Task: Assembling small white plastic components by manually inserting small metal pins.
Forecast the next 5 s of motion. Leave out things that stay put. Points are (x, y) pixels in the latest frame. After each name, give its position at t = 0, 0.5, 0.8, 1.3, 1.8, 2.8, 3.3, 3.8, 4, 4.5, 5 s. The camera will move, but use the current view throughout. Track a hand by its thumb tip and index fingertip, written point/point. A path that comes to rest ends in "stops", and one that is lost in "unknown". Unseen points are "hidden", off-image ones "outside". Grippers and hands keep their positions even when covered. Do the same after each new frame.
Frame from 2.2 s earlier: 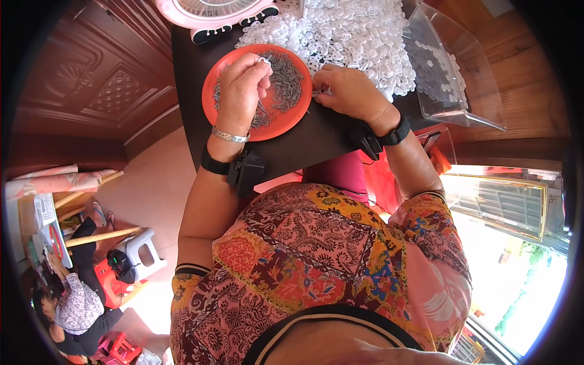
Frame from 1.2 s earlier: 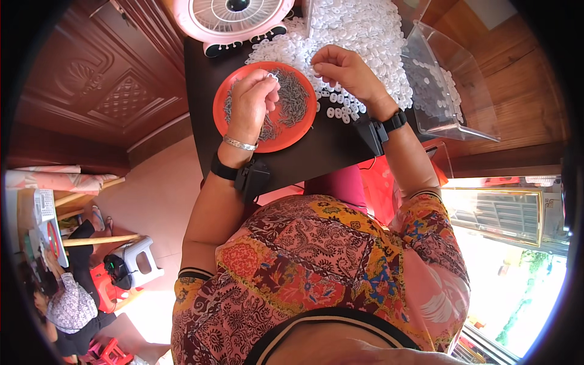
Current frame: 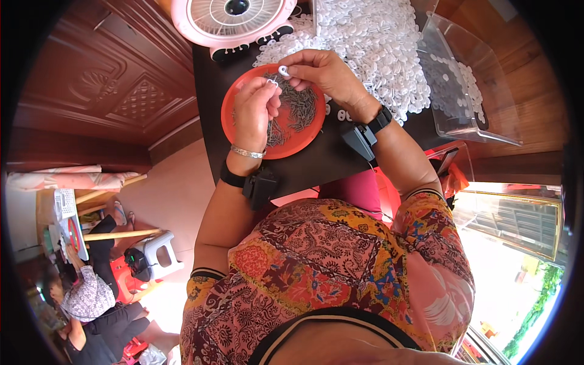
white oval plastic cap with two holes: (284, 70) (280, 73) (278, 77) (274, 78) (281, 88) hidden hidden hidden hidden hidden hidden
white plastic base piece: hidden hidden hidden hidden hidden hidden hidden hidden hidden (283, 85) (260, 76)
left hand: (271, 84)/(279, 92) (275, 85)/(281, 93) (274, 85)/(281, 93) (268, 83)/(278, 87) (271, 83)/(283, 88) (265, 84)/(281, 88) (271, 78)/(288, 86) (271, 78)/(286, 87) (272, 79)/(287, 88) (289, 86)/(294, 89) (260, 78)/(269, 86)
right hand: (289, 70)/(282, 66) (288, 73)/(282, 69) (286, 76)/(279, 71) (279, 94)/(274, 78) (276, 97)/(270, 76) (273, 94)/(268, 81) (448, 32)/(456, 25) (340, 91)/(338, 87) (338, 83)/(338, 80) (293, 83)/(289, 78) (292, 115)/(292, 111)

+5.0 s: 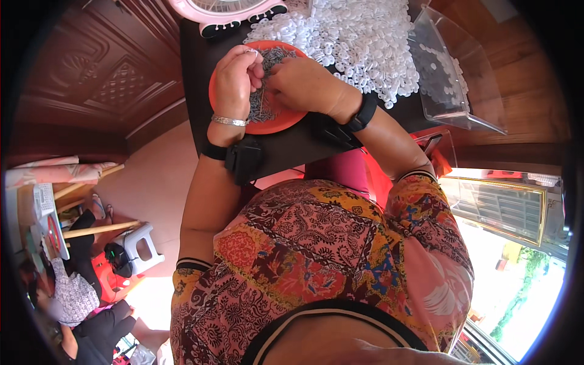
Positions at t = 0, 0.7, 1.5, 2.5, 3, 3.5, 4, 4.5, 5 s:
white plastic base piece: (252, 51) (254, 52) (254, 52) (278, 61) (282, 63) (284, 70) (283, 64) stops
small metal pin: hidden hidden hidden hidden hidden hidden (288, 50) (280, 60) hidden
left hand: (252, 53)/(260, 61) (252, 54)/(261, 61) (251, 53)/(261, 61) (277, 61)/(282, 73) (281, 64)/(283, 76) (284, 73)/(285, 83) (283, 69)/(284, 79) (283, 69)/(283, 79) (280, 63)/(280, 77)
right hand: (281, 93)/(280, 89) (280, 93)/(278, 90) (277, 98)/(279, 94) (284, 49)/(281, 55) (285, 55)/(282, 60) (285, 64)/(288, 63) (292, 51)/(288, 53) (287, 62)/(284, 60) (329, 71)/(329, 65)

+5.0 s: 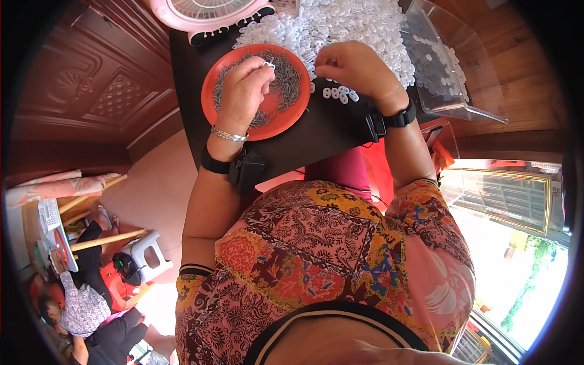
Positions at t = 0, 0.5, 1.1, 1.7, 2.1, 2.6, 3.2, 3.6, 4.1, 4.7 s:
white oval plastic cap with two holes: hidden (325, 85) (281, 47) (271, 55) (268, 61) (269, 63) (271, 68) (271, 69) (272, 70) (264, 62)
left hand: (270, 67)/(272, 80) (269, 68)/(272, 81) (271, 66)/(275, 79) (268, 66)/(273, 78) (268, 68)/(274, 79) (260, 63)/(274, 69) (257, 64)/(272, 71) (257, 66)/(273, 73) (257, 66)/(275, 73) (251, 63)/(268, 66)
right hand: (322, 70)/(322, 64) (328, 85)/(324, 79) (291, 47)/(284, 42) (280, 55)/(273, 50) (278, 65)/(271, 57) (273, 74)/(271, 56) (268, 76)/(261, 59) (269, 74)/(261, 62) (268, 76)/(262, 64) (264, 73)/(259, 57)

